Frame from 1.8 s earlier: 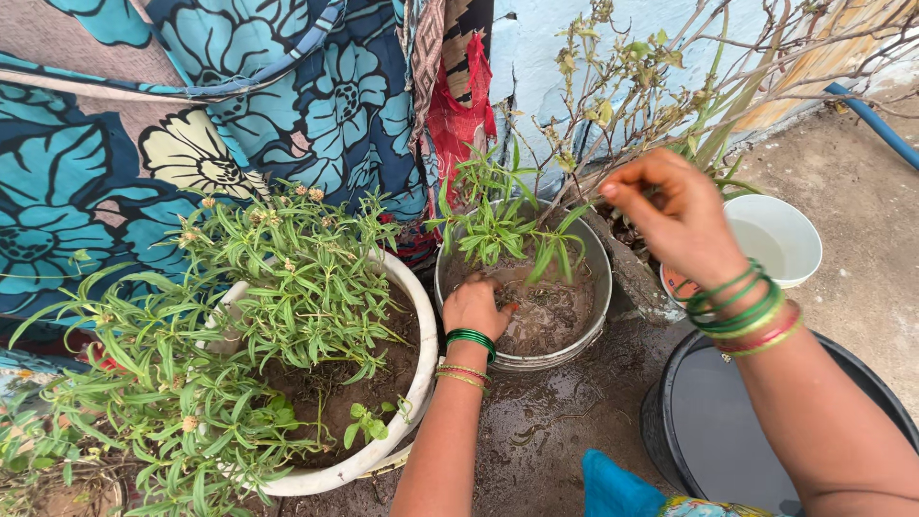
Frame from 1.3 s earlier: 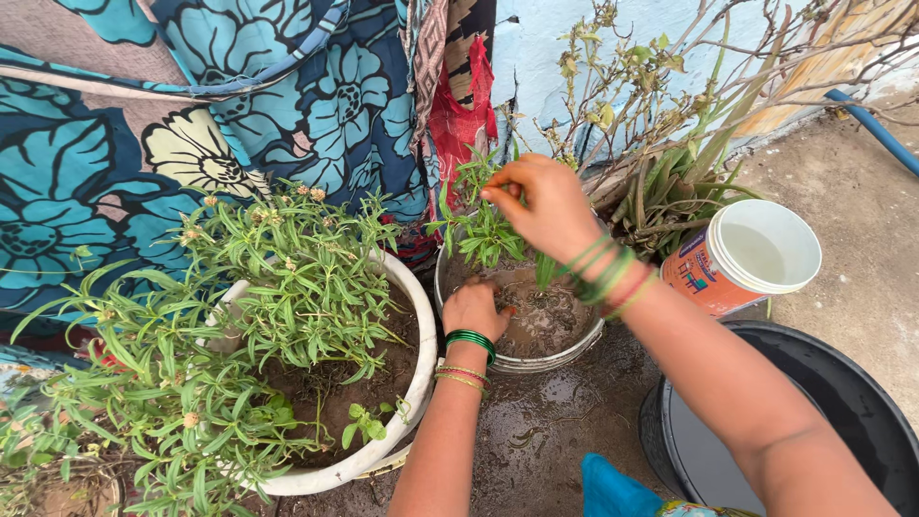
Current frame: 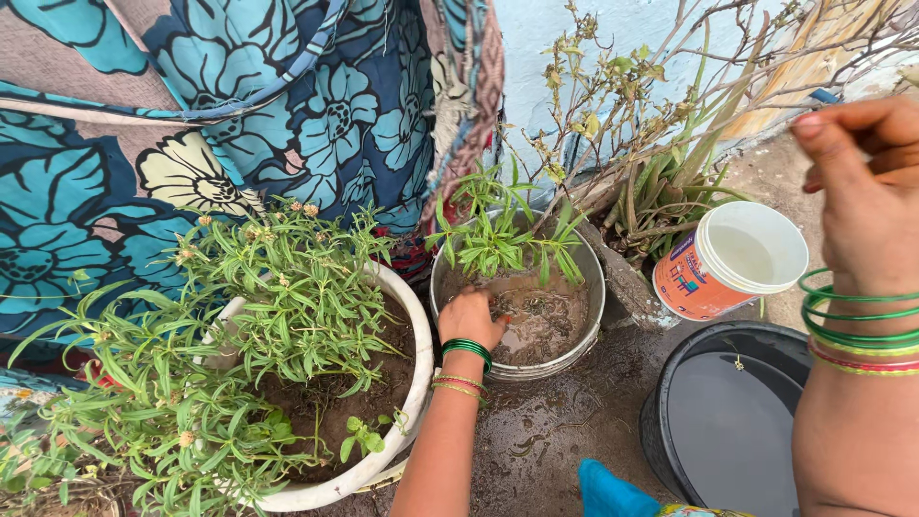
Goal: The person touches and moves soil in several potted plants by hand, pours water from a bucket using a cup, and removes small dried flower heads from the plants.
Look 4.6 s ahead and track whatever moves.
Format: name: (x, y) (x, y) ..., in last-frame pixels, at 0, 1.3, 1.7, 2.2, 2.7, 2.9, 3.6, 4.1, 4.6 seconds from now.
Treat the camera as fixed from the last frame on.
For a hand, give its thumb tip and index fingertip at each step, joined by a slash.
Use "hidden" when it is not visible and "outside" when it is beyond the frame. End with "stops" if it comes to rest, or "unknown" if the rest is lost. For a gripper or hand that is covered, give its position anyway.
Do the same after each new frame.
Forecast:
left hand: (506, 320)/(485, 308) (507, 321)/(486, 308) (510, 319)/(489, 303) (510, 319)/(489, 304) (509, 321)/(487, 307) (508, 320)/(490, 304) (549, 168)/(528, 125) (559, 164)/(558, 150) (562, 169)/(556, 164)
right hand: (806, 127)/(810, 129) (688, 204)/(689, 170) (699, 177)/(716, 173) (707, 255)/(707, 244) (650, 92)/(645, 131) (581, 96)/(573, 114) (566, 145)/(564, 133) (584, 132)/(587, 120) (575, 161)/(573, 148)

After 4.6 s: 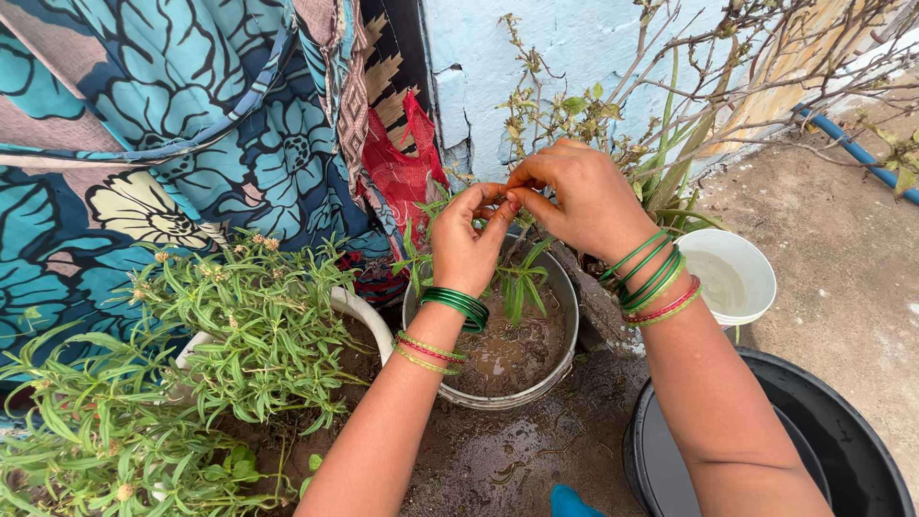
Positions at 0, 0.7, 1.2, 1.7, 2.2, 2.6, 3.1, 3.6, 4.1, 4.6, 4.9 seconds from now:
left hand: (514, 202)/(508, 196) (552, 242)/(548, 228) (514, 179)/(508, 160) (494, 166)/(503, 165) (514, 182)/(505, 157) (509, 178)/(506, 173) (506, 188)/(504, 179) (538, 201)/(527, 202) (536, 191)/(503, 142) (518, 183)/(514, 178) (509, 182)/(506, 179)
right hand: (521, 197)/(518, 183) (521, 150)/(547, 143) (534, 167)/(530, 156) (533, 160)/(534, 150) (537, 185)/(520, 142) (520, 196)/(528, 163) (526, 191)/(530, 176) (554, 161)/(554, 151) (573, 164)/(564, 145) (544, 183)/(535, 166) (540, 195)/(536, 184)

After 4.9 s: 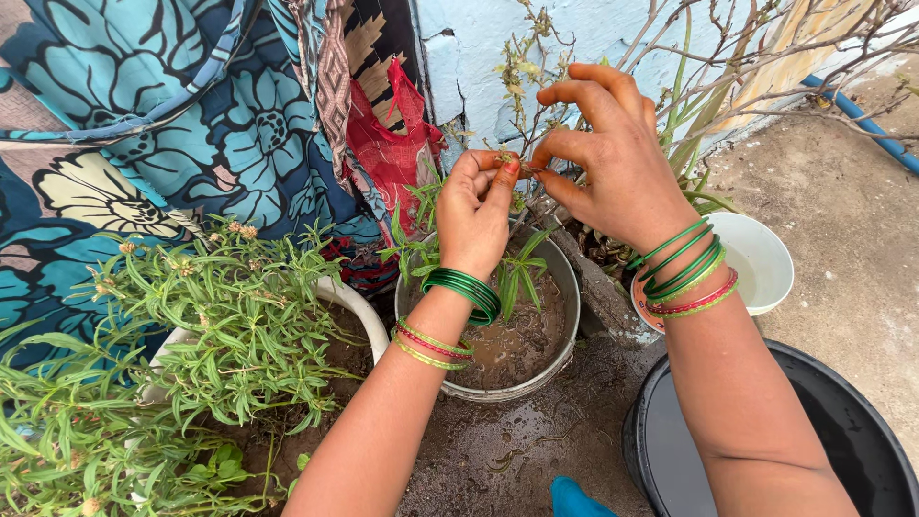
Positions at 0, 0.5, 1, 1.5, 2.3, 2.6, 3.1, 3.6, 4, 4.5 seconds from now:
orange and white plastic cup: (732, 269) (732, 269) (732, 269) (732, 269) (732, 269) (732, 269) (732, 269) (690, 255) (716, 278) (706, 306)
left hand: (513, 166)/(509, 163) (497, 159)/(497, 162) (504, 170)/(504, 169) (517, 177)/(513, 166) (637, 349)/(637, 313) (680, 319)/(666, 280) (658, 129)/(671, 124) (623, 150)/(628, 151) (640, 241)/(644, 234) (643, 250)/(646, 243)
right hand: (548, 182)/(544, 170) (599, 216)/(599, 203) (530, 198)/(559, 193) (633, 161)/(648, 166) (737, 230)/(730, 237) (681, 289)/(681, 283) (674, 57)/(684, 100) (666, 272)/(679, 232) (683, 294)/(705, 283) (678, 286)/(662, 290)

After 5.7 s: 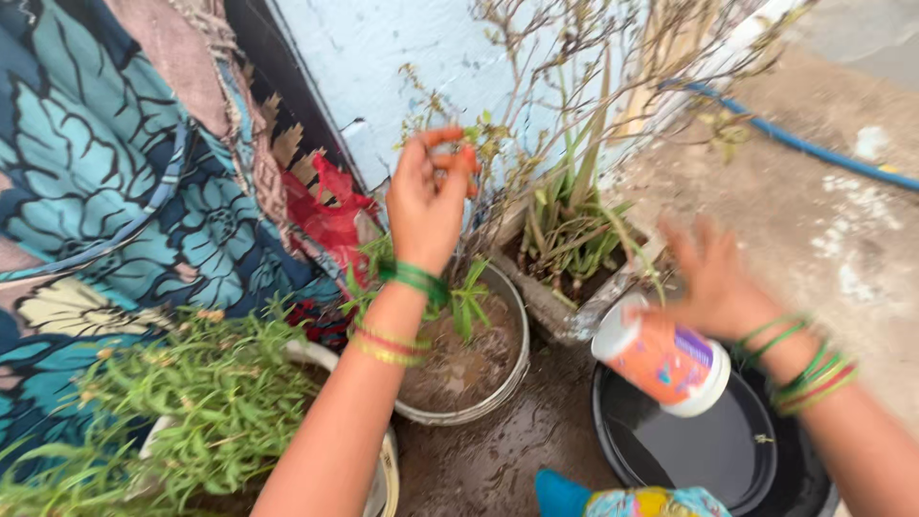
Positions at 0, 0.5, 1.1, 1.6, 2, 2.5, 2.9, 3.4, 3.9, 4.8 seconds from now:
orange and white plastic cup: (662, 356) (668, 397) (692, 435) (692, 449) (686, 370) (588, 294) (589, 293) (591, 289) (563, 250) (513, 185)
left hand: (470, 150)/(459, 134) (635, 371)/(642, 335) (640, 447)/(661, 390) (613, 376)/(617, 315) (567, 341)/(545, 287) (524, 346)/(496, 306) (464, 350)/(433, 324) (459, 352)/(425, 322) (460, 357)/(426, 331) (458, 361)/(430, 336)
right hand: (628, 319)/(661, 208) (646, 382)/(683, 346) (698, 397)/(766, 381) (702, 416)/(705, 434) (671, 383)/(689, 382) (567, 331)/(584, 324) (580, 335)/(595, 315) (594, 335)/(595, 310) (566, 276)/(564, 247) (512, 198)/(509, 173)

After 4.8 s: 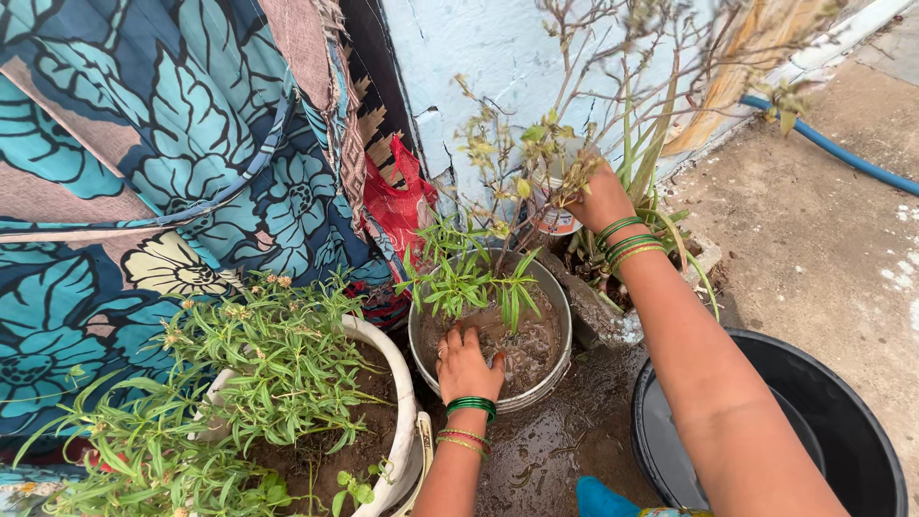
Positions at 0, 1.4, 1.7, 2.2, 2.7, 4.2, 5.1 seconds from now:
right hand: (561, 200)/(559, 175) (523, 339)/(504, 328) (525, 327)/(521, 320) (512, 335)/(499, 322) (518, 316)/(509, 304) (527, 334)/(517, 323) (503, 339)/(497, 331)

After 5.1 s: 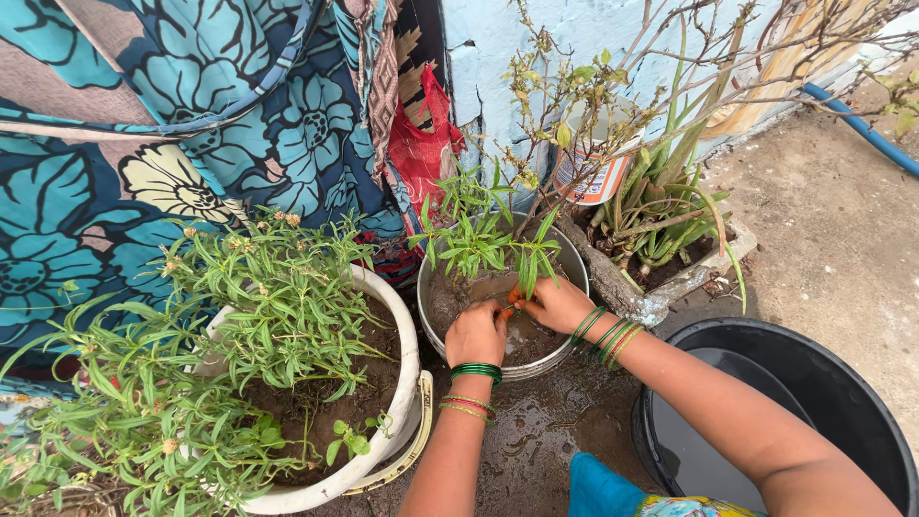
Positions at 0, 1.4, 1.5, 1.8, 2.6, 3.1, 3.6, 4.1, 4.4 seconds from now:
right hand: (519, 307)/(514, 298) (531, 304)/(524, 284) (533, 301)/(535, 290) (617, 304)/(617, 281) (529, 308)/(528, 297) (566, 289)/(566, 281) (528, 311)/(537, 302) (606, 304)/(610, 288) (567, 280)/(564, 275)

